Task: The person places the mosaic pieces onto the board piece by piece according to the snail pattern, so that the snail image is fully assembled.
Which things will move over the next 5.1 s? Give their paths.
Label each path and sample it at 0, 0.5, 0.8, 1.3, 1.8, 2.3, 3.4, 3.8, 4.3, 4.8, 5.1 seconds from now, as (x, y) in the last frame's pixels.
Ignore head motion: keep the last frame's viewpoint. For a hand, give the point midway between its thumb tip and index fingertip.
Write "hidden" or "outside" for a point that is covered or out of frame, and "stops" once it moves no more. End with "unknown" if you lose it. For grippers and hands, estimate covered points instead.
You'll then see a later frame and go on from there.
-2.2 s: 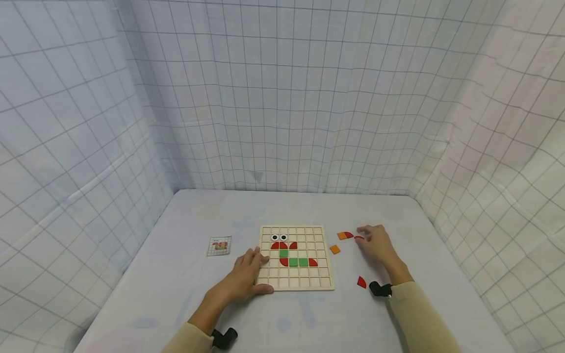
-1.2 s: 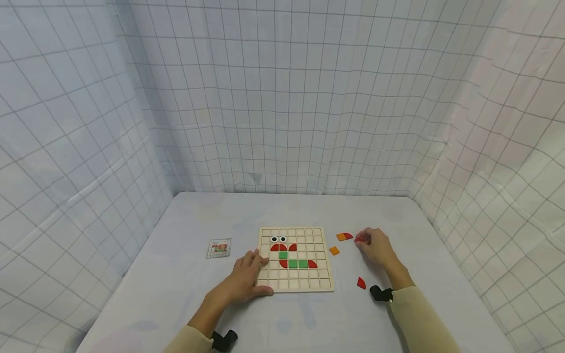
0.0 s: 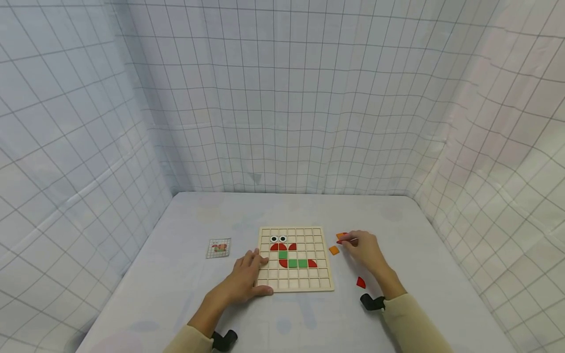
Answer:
red quarter-circle tile: (341, 241) (325, 248) (315, 251) (298, 254) (292, 255) stops
right hand: (333, 242) (317, 249) (306, 252) (290, 254) (283, 256) (284, 258) (288, 251) (304, 245) (319, 248) (325, 252) (323, 251)

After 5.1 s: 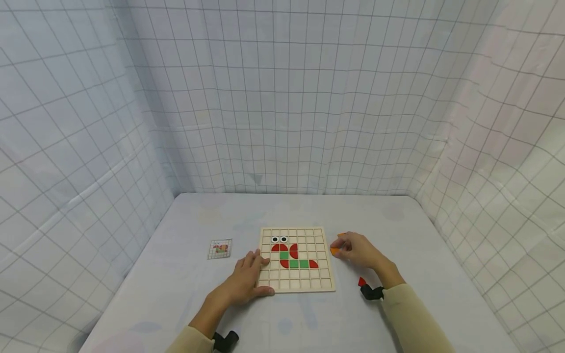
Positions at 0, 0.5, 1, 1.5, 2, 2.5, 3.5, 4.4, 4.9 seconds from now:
orange square tile: (335, 251) (333, 249) (319, 247) (307, 248) (305, 249) stops
right hand: (324, 251) (321, 250) (308, 249) (296, 250) (295, 248) (293, 248) (318, 237) (331, 239) (330, 239)

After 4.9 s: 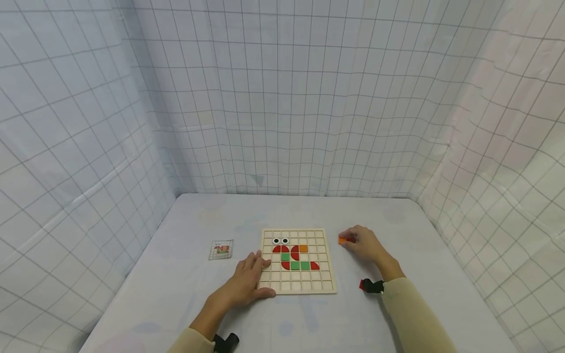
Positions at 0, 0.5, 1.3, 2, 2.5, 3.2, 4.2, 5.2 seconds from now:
orange square tile: (343, 240) (339, 243) (324, 252) (310, 257) (306, 257) stops
right hand: (331, 241) (328, 243) (314, 252) (300, 259) (298, 258) (294, 258) (295, 258) (320, 238)

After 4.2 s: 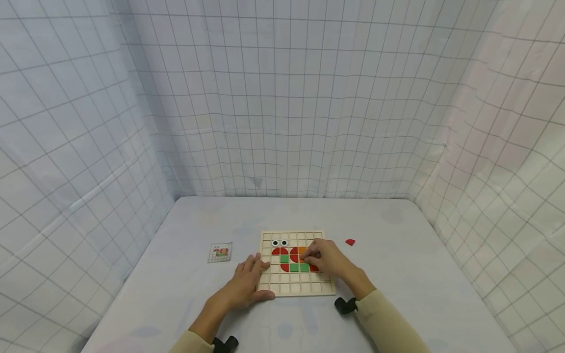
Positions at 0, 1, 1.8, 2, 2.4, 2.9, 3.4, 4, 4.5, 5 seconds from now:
red quarter-circle tile: (350, 242) hidden (350, 238) (348, 238) (347, 241) (343, 243) (322, 246) (311, 249) stops
right hand: (295, 259) (319, 240) (337, 239) (337, 240) (336, 243) (332, 245) (310, 246) (301, 247) (301, 252) (307, 252)

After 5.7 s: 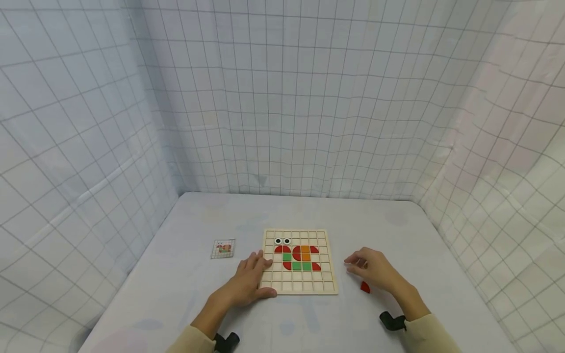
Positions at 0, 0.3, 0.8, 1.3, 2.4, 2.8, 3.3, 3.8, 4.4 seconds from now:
red quarter-circle tile: (365, 287) (365, 287) (364, 282) (363, 279) (339, 258) (326, 257) (318, 258) stops
right hand: (337, 267) (348, 280) (352, 283) (351, 281) (329, 261) (315, 257) (309, 258) stops

